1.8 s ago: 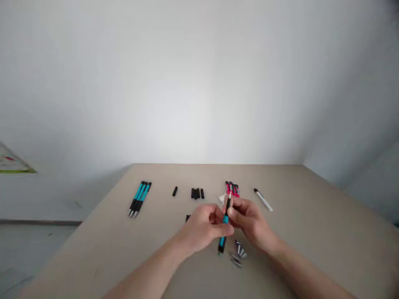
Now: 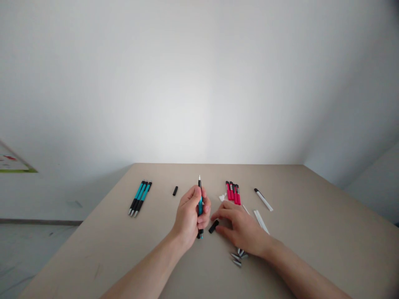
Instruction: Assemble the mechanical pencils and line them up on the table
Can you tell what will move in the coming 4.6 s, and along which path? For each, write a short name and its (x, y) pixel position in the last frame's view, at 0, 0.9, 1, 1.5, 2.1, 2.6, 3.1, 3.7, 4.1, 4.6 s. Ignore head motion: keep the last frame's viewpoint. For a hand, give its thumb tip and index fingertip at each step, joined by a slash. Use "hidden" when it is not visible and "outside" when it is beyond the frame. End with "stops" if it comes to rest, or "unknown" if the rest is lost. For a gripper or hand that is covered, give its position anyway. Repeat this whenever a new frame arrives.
teal mechanical pencil: (200, 208) (210, 216) (210, 217) (211, 220) (212, 224) (215, 227) (218, 229) (221, 229) (223, 228) (223, 226)
black rubber grip sleeve: (214, 226) (222, 198) (224, 197) (228, 194) (232, 196) (232, 196) (231, 197) (231, 197) stops
left hand: (201, 186)/(204, 197) (217, 201)/(220, 207) (217, 204)/(221, 208) (221, 207)/(222, 213) (224, 212)/(225, 219) (226, 213)/(230, 221) (231, 215)/(232, 223) (231, 214)/(233, 223) (236, 220)/(236, 222) (237, 223)/(235, 223)
right hand: (221, 225)/(212, 222) (225, 201)/(221, 201) (227, 200)/(222, 198) (234, 196)/(231, 190) (237, 195)/(239, 187) (236, 196)/(237, 188) (233, 196)/(233, 192) (234, 197)/(233, 192) (235, 196)/(234, 191) (233, 197)/(234, 188)

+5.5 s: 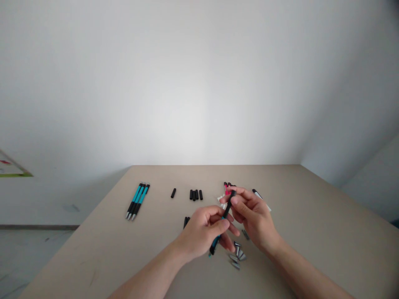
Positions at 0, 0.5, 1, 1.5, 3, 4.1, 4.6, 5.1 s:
teal mechanical pencil: (221, 227) (216, 228) (216, 227) (218, 227) (223, 224) (224, 225) (224, 223) (228, 222)
black rubber grip sleeve: (232, 198) (243, 189) (240, 198) (237, 203) (228, 204) (227, 214) (227, 210) (233, 204)
left hand: (234, 221)/(234, 225) (227, 220)/(225, 229) (229, 221)/(228, 230) (231, 223)/(229, 232) (233, 224)/(233, 224) (234, 232)/(232, 224) (235, 225)/(231, 225) (234, 219)/(235, 234)
right hand: (233, 198)/(228, 191) (245, 187)/(242, 179) (244, 189)/(237, 198) (237, 193)/(234, 201) (227, 208)/(226, 220) (228, 211)/(224, 221) (229, 209)/(224, 213) (233, 200)/(226, 204)

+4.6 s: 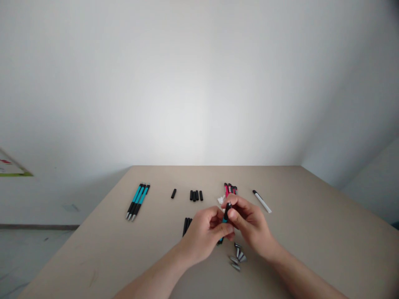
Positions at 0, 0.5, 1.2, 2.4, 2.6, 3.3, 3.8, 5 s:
teal mechanical pencil: (224, 224) (228, 223) (228, 220) (230, 225) (229, 224) (230, 225) (233, 227) (230, 224)
black rubber grip sleeve: (228, 211) (233, 205) (235, 204) (236, 210) stops
left hand: (235, 226)/(232, 226) (234, 220)/(235, 235) (233, 220)/(234, 234) (233, 220)/(232, 239) (231, 219)/(232, 238) (234, 222)/(237, 238) (240, 228)/(241, 247) (235, 226)/(238, 243)
right hand: (229, 210)/(225, 213) (233, 201)/(227, 205) (233, 205)/(230, 208) (237, 207)/(234, 217) (236, 206)/(232, 215) (236, 209)/(231, 217) (239, 208)/(234, 216) (238, 210)/(231, 214)

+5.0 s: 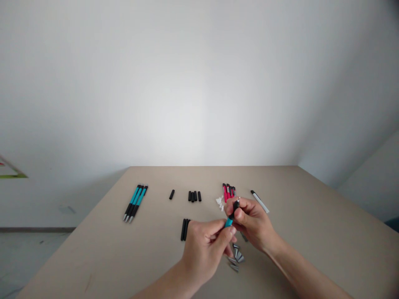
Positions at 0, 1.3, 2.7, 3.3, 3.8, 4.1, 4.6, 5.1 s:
teal mechanical pencil: (228, 226) (209, 216) (212, 223) (221, 228) (220, 227) (221, 227) (222, 228) (224, 233)
black rubber grip sleeve: (234, 210) (207, 192) (215, 201) (227, 213) (225, 211) (225, 211) (226, 212) (228, 214)
left hand: (233, 228)/(236, 245) (215, 204)/(213, 200) (220, 213)/(219, 215) (228, 226)/(229, 228) (228, 224)/(228, 226) (228, 225)/(227, 226) (229, 226)/(228, 226) (236, 231)/(230, 229)
right hand: (235, 212)/(228, 216) (237, 240)/(234, 244) (228, 227)/(229, 232) (234, 194)/(238, 206) (232, 196)/(237, 208) (230, 197)/(232, 206) (231, 200)/(226, 204) (231, 200)/(230, 207)

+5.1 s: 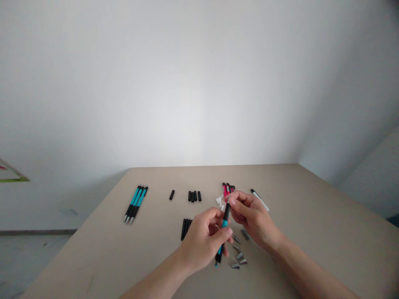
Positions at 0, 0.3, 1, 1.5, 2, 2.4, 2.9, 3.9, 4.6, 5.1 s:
teal mechanical pencil: (223, 231) (225, 232) (226, 231) (226, 231) (225, 230) (226, 231) (224, 229) (226, 236) (227, 226) (228, 223)
black rubber grip sleeve: (227, 212) (229, 213) (230, 214) (229, 215) (229, 214) (230, 215) (229, 214) (231, 218) (235, 206) (236, 206)
silver cone pencil tip: (229, 200) (230, 201) (231, 202) (232, 204) (231, 202) (232, 204) (233, 204) (234, 207) (240, 196) (241, 197)
left hand: (235, 229)/(229, 227) (235, 234)/(229, 228) (237, 237)/(231, 227) (238, 238)/(230, 228) (236, 237)/(230, 229) (235, 235)/(231, 230) (235, 231)/(229, 229) (239, 231)/(236, 239) (233, 221)/(238, 238) (237, 228)/(233, 243)
right hand: (230, 198)/(229, 205) (232, 200)/(229, 203) (233, 201)/(228, 205) (231, 202)/(231, 208) (235, 203)/(228, 207) (236, 204)/(231, 207) (234, 201)/(228, 206) (235, 204)/(231, 210) (240, 197)/(237, 202) (241, 197)/(238, 200)

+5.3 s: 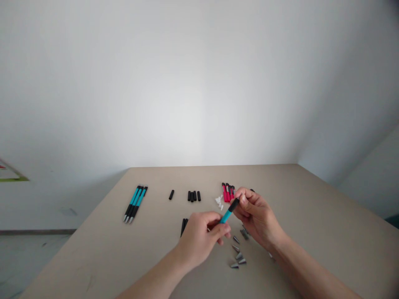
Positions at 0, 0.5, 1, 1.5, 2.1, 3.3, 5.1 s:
teal mechanical pencil: (224, 219) (211, 203) (207, 210) (208, 213) (208, 202) (155, 190) (145, 199)
black rubber grip sleeve: (234, 205) (226, 207) (215, 225) (213, 229) (213, 218) hidden hidden
silver cone pencil tip: (240, 197) (238, 209) (222, 238) (220, 246) (218, 232) hidden hidden
left hand: (231, 225)/(228, 237) (202, 205)/(207, 199) (202, 198)/(192, 182) (206, 199)/(196, 183) (214, 202)/(213, 198) (160, 188)/(157, 193) (145, 196)/(135, 192)
right hand: (241, 195)/(237, 200) (233, 203)/(231, 205) (219, 235)/(211, 238) (216, 242)/(211, 244) (213, 226)/(209, 230) (212, 219)/(208, 226) (211, 227)/(208, 230)

